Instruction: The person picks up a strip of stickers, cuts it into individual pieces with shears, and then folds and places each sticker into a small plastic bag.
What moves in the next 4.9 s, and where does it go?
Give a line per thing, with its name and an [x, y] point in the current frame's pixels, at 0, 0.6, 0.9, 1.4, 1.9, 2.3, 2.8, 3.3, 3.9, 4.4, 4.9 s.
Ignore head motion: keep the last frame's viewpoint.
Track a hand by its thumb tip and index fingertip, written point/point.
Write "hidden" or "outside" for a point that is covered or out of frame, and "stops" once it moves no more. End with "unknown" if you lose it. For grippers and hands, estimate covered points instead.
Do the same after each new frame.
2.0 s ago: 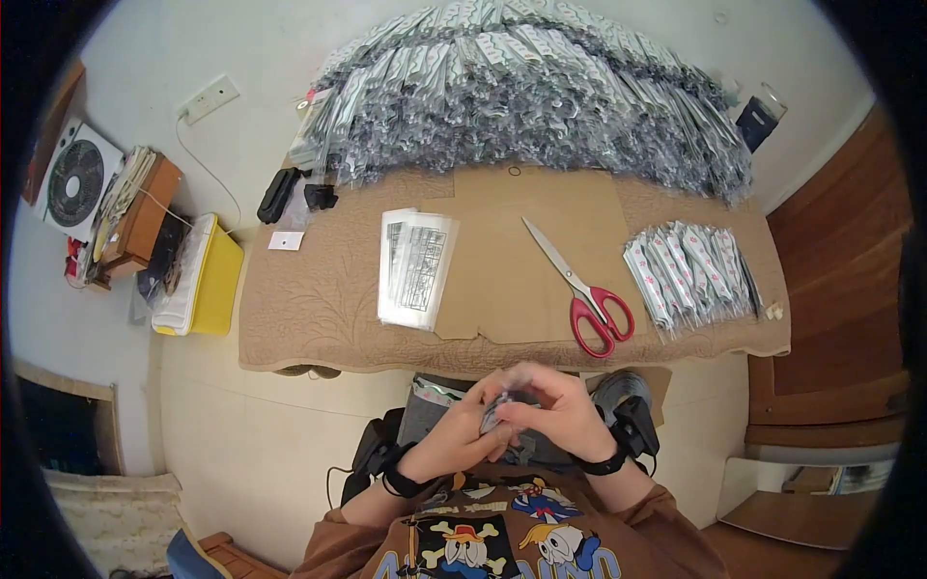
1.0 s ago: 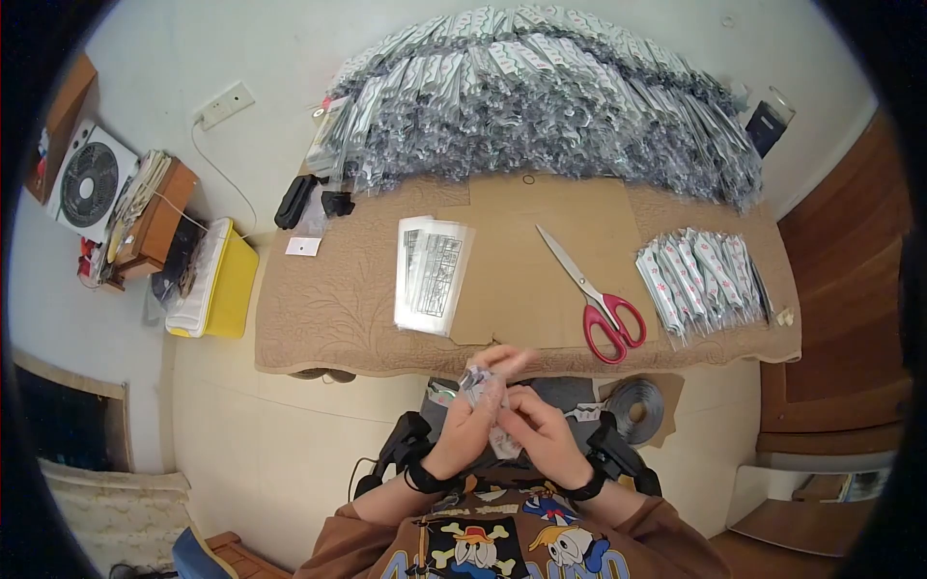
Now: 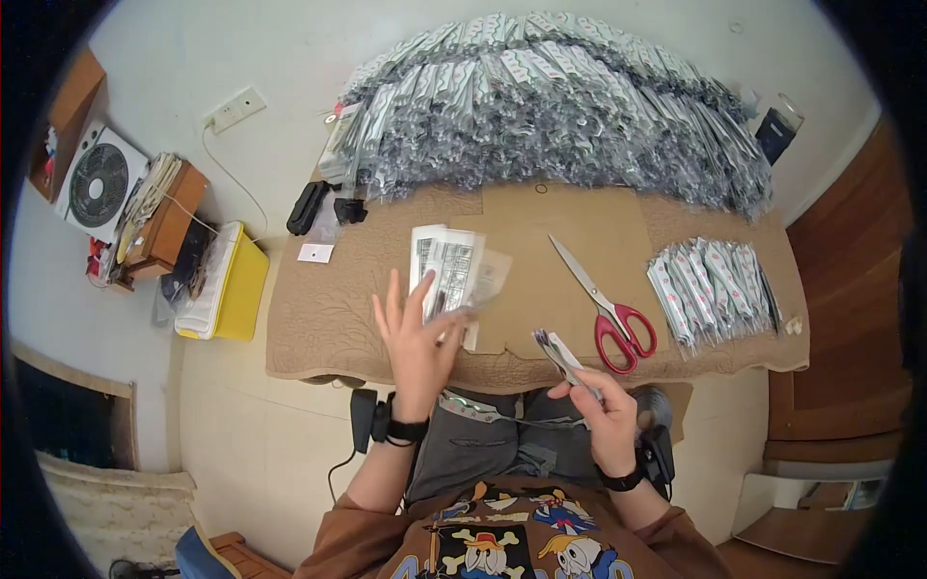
folded floral sticker strip: [566, 365] [519, 365] [552, 391] [540, 396] [520, 387] [522, 384] [508, 384] [722, 287] hidden hidden hidden
small clear plastic bag: [471, 297] [497, 392] [441, 346] [454, 337] [477, 366] [508, 378] [500, 380] [721, 282] hidden hidden hidden
white floral sticker strip: [475, 410] [475, 410] [475, 410] [475, 410] [475, 410] [475, 410] [503, 414] [518, 416] [433, 439] [424, 417] [406, 422]
left hand: [448, 321]/[449, 297] [535, 415]/[546, 409] [464, 360]/[485, 357] [502, 379]/[516, 372] [494, 376]/[506, 352] [518, 380]/[534, 363] [503, 370]/[528, 364] [515, 407]/[535, 414] [316, 374]/[369, 342] [306, 369]/[319, 344] [319, 376]/[339, 350]
right hand: [578, 387]/[570, 366] [545, 392]/[528, 377] [580, 407]/[563, 396] [572, 407]/[550, 405] [552, 396]/[536, 396] [559, 405]/[553, 392] [571, 418]/[562, 409] [748, 349]/[736, 330] [531, 479]/[518, 478] [709, 433]/[717, 426] [541, 459]/[540, 459]

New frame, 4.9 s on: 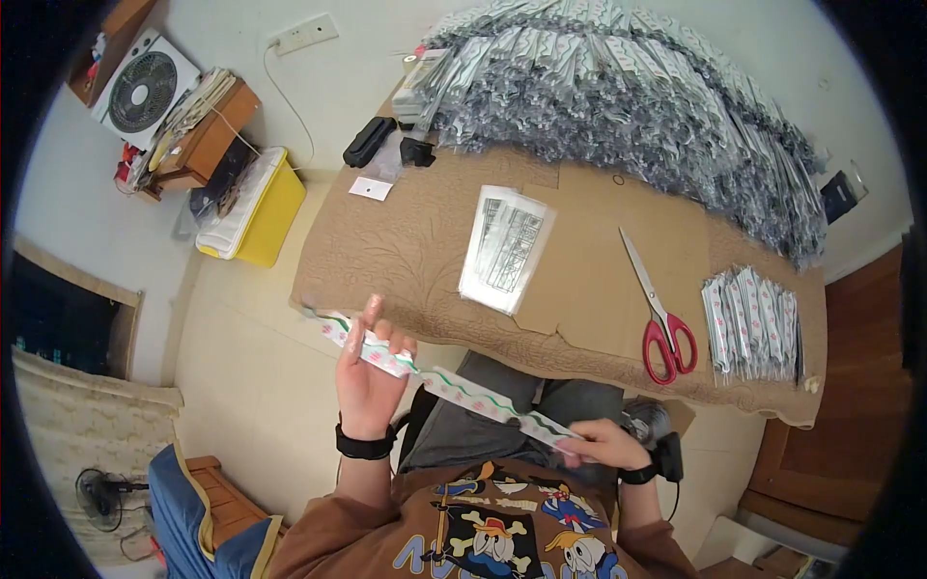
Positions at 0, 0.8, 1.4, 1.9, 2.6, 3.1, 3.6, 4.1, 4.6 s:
red-handled shears: [658, 308] [658, 308] [658, 308] [658, 308] [658, 308] [659, 313] [574, 387] [526, 419] [659, 307]
white floral sticker strip: [449, 388] [515, 398] [479, 375] [509, 359] [505, 350] [158, 322] [416, 329] [459, 351] [506, 353]
long uncut sticker strip: hidden hidden hidden hidden hidden [523, 425] [504, 404] [609, 428] [501, 407]
left hand: [355, 318]/[384, 295] [407, 310]/[455, 296] [354, 285]/[406, 269] [514, 330]/[536, 315] [518, 330]/[536, 312] [142, 307]/[142, 298] [389, 306]/[413, 282] [470, 323]/[492, 313] [538, 341]/[562, 337]
right hand: [560, 452]/[556, 451] [636, 463]/[622, 471] [612, 451]/[598, 451] [542, 409]/[541, 375] [543, 411]/[537, 374] [689, 366]/[700, 338] [581, 455]/[581, 396] [521, 466]/[526, 412] [662, 351]/[673, 322]

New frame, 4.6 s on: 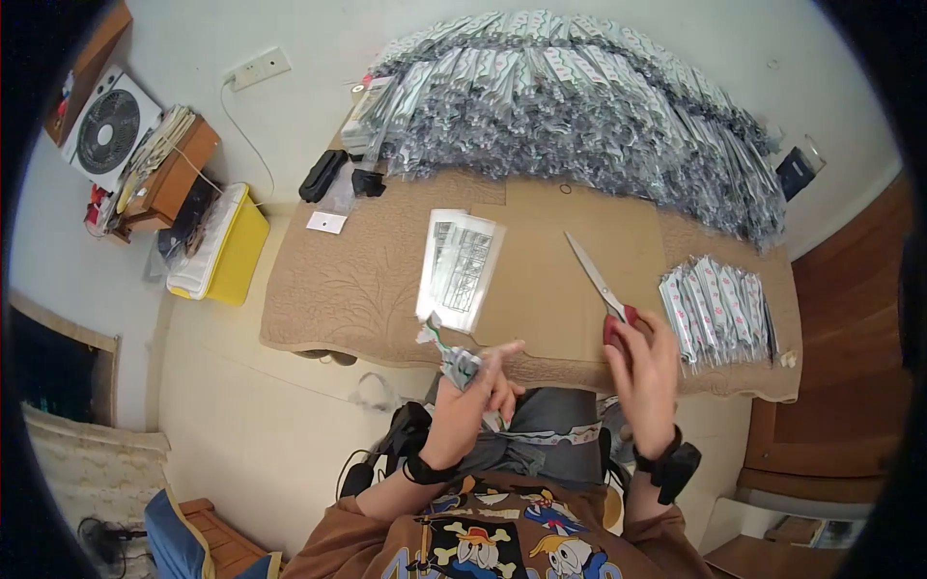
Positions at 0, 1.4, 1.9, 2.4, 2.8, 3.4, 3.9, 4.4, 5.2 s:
white floral sticker strip: [463, 371] [629, 453] [438, 365] [459, 393] [502, 385] [483, 408] [461, 387] [506, 385] [517, 399]
left hand: [492, 356]/[517, 349] [616, 482]/[641, 421] [387, 318]/[395, 286] [364, 325]/[393, 298] [476, 361]/[517, 345] [349, 315]/[410, 303] [433, 336]/[474, 328] [511, 360]/[541, 356] [539, 401]/[547, 390]
right hand: [620, 350]/[627, 321] [650, 460]/[648, 456] [568, 460]/[545, 425] [609, 459]/[606, 468] [530, 405]/[527, 422] [621, 456]/[605, 462] [562, 441]/[547, 444] [525, 412]/[512, 428] [541, 395]/[536, 385]

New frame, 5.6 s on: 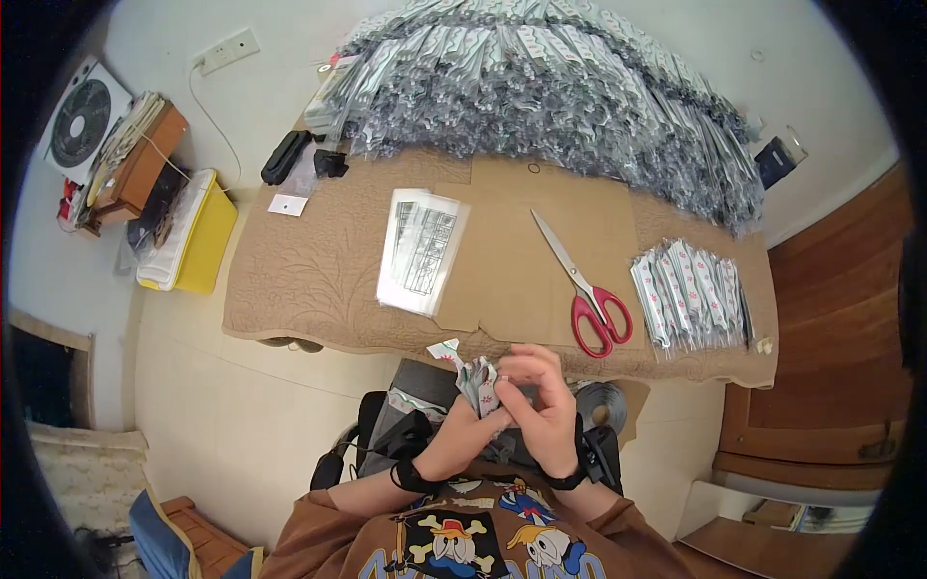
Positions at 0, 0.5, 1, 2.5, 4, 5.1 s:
white floral sticker strip: [479, 388] [478, 391] [497, 416] [500, 432] [546, 351] [509, 376]
small clear plastic bag: [427, 253] [427, 253] [427, 253] [427, 253] [450, 258] [420, 321]
left hand: [511, 406]/[514, 388] [505, 403]/[509, 412] [517, 437]/[509, 437] [521, 450]/[534, 447] [418, 286]/[426, 260] [439, 324]/[460, 322]
right hand: [505, 384]/[505, 359] [505, 389]/[500, 363] [502, 415]/[496, 401] [519, 417]/[508, 414] [550, 377]/[545, 356] [535, 399]/[517, 389]

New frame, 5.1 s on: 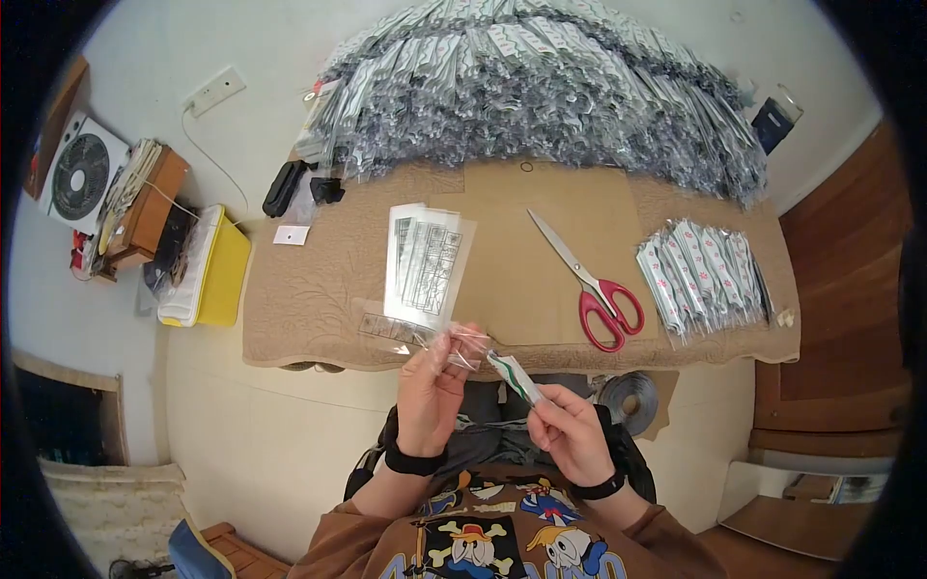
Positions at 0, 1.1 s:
left hand: [441, 337]/[463, 332] [487, 369]/[507, 341]

